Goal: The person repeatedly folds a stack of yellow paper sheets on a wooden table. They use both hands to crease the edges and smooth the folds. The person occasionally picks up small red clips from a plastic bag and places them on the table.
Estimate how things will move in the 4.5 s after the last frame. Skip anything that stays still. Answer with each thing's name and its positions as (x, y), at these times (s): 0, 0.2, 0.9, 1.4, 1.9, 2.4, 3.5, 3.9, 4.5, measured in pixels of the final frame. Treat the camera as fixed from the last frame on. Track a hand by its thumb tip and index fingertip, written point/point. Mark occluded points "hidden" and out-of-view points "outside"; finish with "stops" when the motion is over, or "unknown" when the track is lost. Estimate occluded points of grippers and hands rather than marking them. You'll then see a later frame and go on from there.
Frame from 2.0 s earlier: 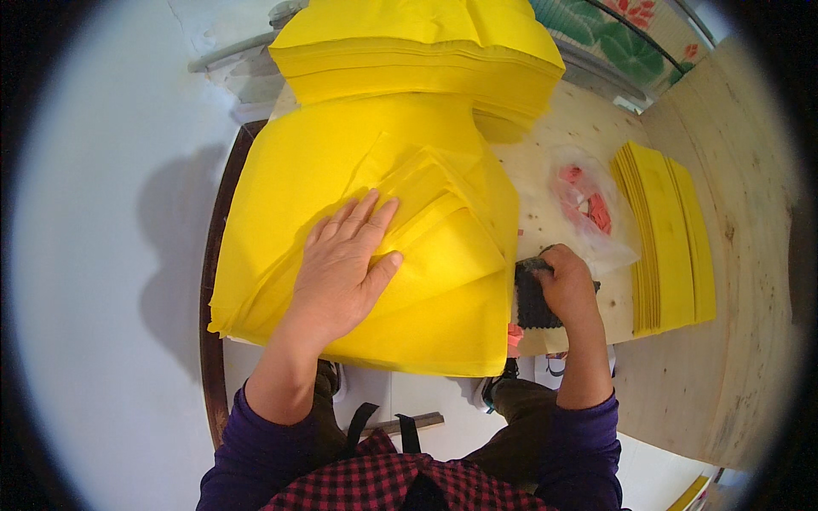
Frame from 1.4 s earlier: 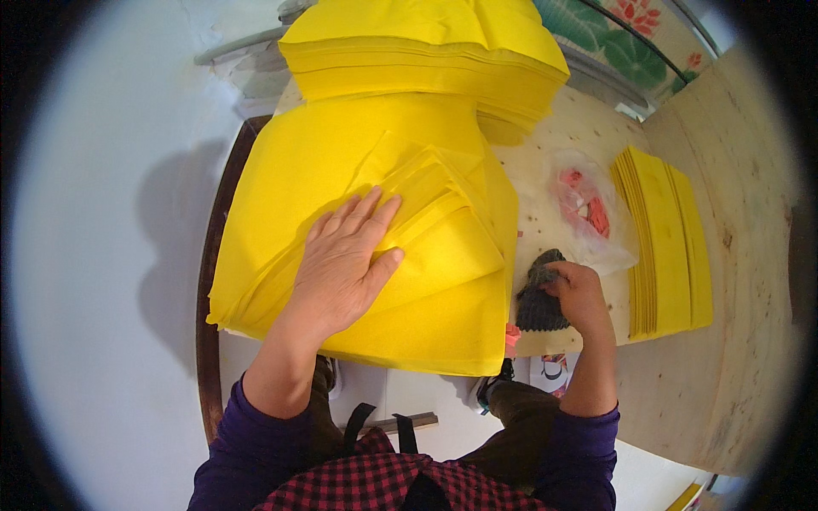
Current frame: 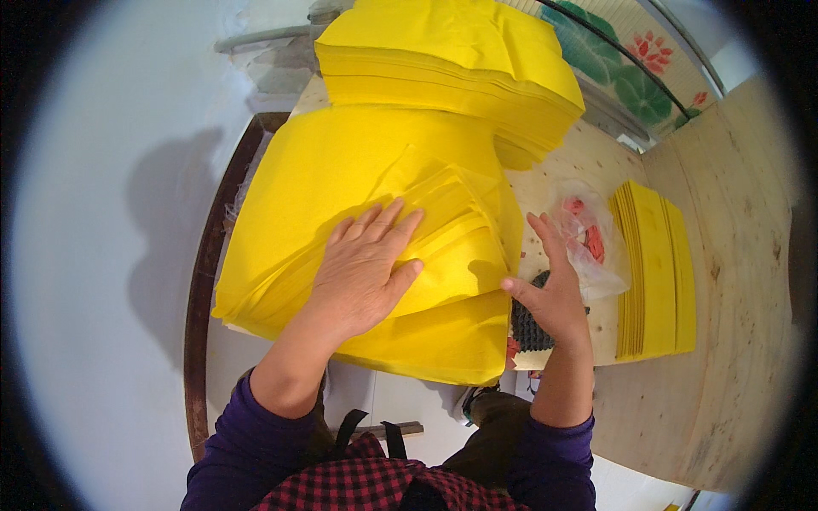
small red strip: hidden hidden hidden hidden hidden hidden (601, 235) (603, 241) (544, 314)
right hand: (495, 288)/(531, 218) (483, 271)/(522, 214) (487, 269)/(522, 215) (481, 287)/(517, 218) (517, 301)/(523, 276) (593, 241)/(597, 242) (610, 235)/(611, 234) (611, 241)/(612, 243) (561, 304)/(562, 299)

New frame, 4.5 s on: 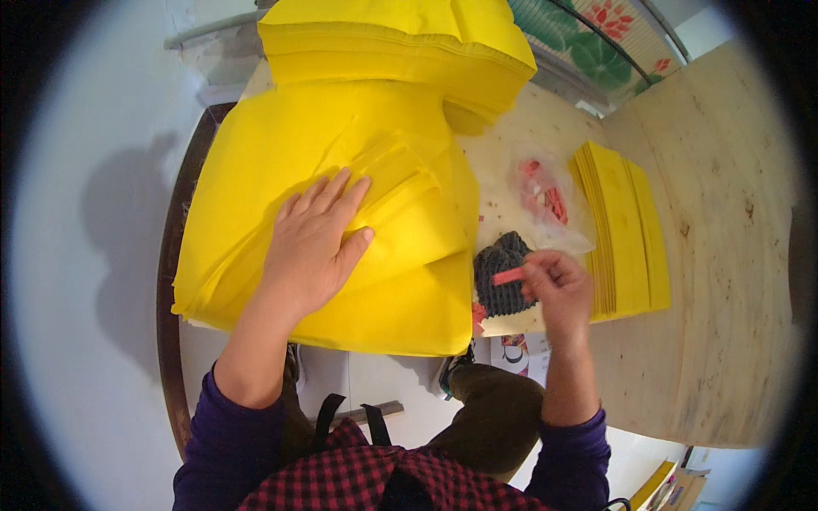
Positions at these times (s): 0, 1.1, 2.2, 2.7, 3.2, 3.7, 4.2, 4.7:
dark grey knitted cloth: (504, 271) (504, 271) (502, 282) (515, 287) (539, 271) stops
small red strip: (509, 276) (465, 310) stops
right hand: (525, 265)/(526, 260) (494, 292)/(503, 274) (497, 262)/(501, 247) (509, 262)/(525, 260) (469, 234)/(483, 201) (448, 266)/(467, 196) (441, 231)/(465, 183) (449, 246)/(473, 180)

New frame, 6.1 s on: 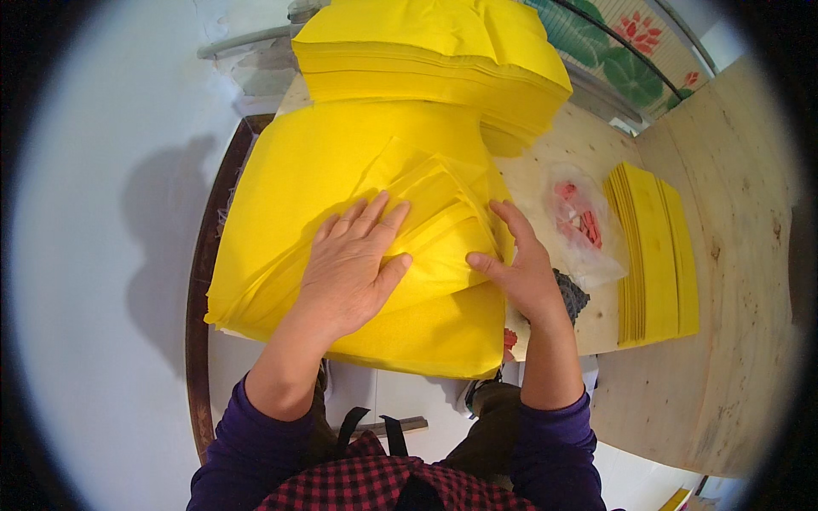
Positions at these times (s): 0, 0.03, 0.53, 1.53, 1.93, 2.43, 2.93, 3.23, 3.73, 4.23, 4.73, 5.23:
right hand: (470, 266)/(497, 205) (470, 269)/(497, 206) (476, 243)/(503, 197) (481, 271)/(506, 203) (473, 270)/(497, 208) (471, 256)/(496, 205) (479, 249)/(503, 202) (471, 259)/(501, 202) (474, 247)/(506, 195) (480, 261)/(506, 202) (466, 258)/(498, 198) (474, 248)/(506, 197)

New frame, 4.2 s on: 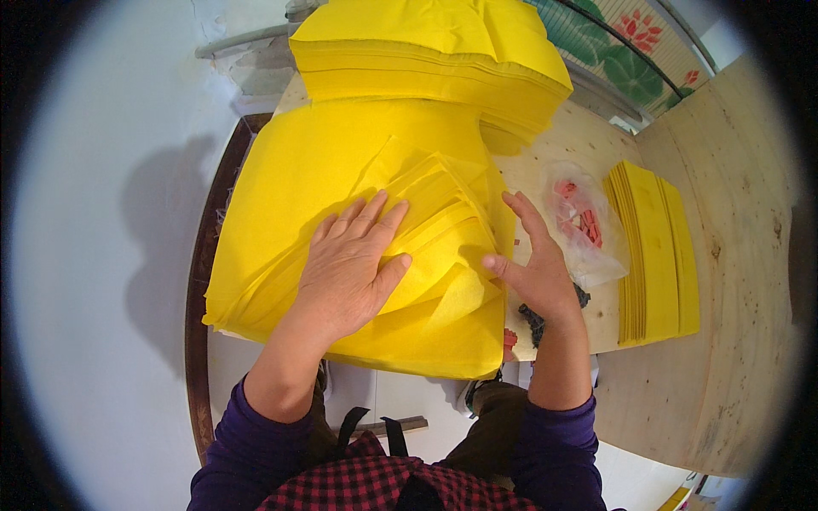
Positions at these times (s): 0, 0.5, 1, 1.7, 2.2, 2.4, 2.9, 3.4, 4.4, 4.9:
dark grey knitted cloth: (536, 321) (536, 321) (536, 321) (536, 321) (542, 314) (543, 315) (569, 299) stops
right hand: (480, 261)/(507, 202) (466, 258)/(498, 197) (474, 248)/(506, 196) (534, 291)/(539, 255) (541, 285)/(549, 289) (541, 280)/(550, 287) (509, 259)/(522, 237) (475, 272)/(504, 210) (480, 280)/(507, 212) (472, 267)/(504, 208)

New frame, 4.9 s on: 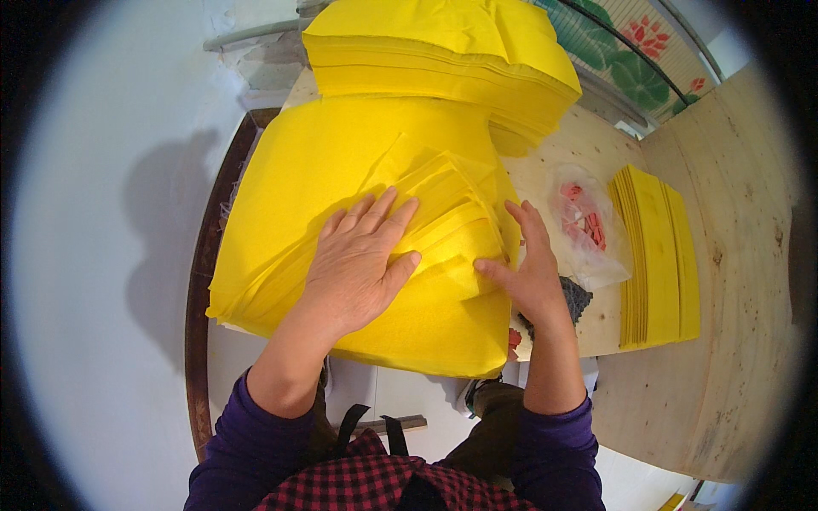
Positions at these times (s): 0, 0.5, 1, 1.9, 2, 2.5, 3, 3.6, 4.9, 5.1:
right hand: (478, 265)/(510, 208) (478, 254)/(510, 203) (491, 260)/(521, 201) (478, 251)/(508, 201) (477, 257)/(506, 204) (488, 257)/(518, 202) (479, 280)/(506, 211) (475, 270)/(504, 207) (586, 220)/(592, 227) (587, 215)/(595, 218)

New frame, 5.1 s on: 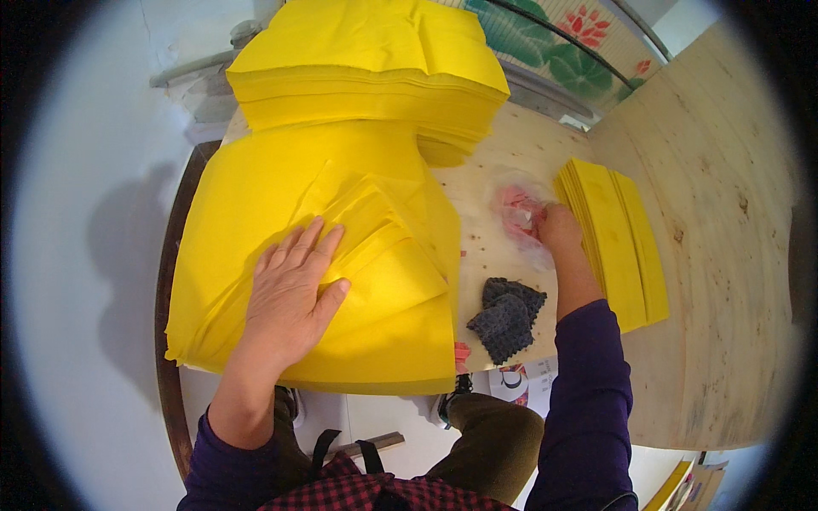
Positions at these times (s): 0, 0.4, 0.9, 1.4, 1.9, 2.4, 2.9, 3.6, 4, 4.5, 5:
dark grey knitted cloth: (506, 317) (506, 317) (506, 317) (506, 317) (506, 317) (506, 317) (506, 317) (497, 326) (521, 309) stops
small red strip: hidden hidden (551, 230) (458, 347) (450, 357) stops
right hand: (535, 214)/(545, 216) (546, 215)/(550, 217) (563, 243)/(562, 232) (471, 355)/(465, 348) (465, 367)/(450, 352) (481, 358)/(477, 348) (443, 281)/(455, 236) (488, 307)/(496, 300) (470, 282)/(469, 264) (419, 270)/(448, 218) (425, 295)/(447, 221)

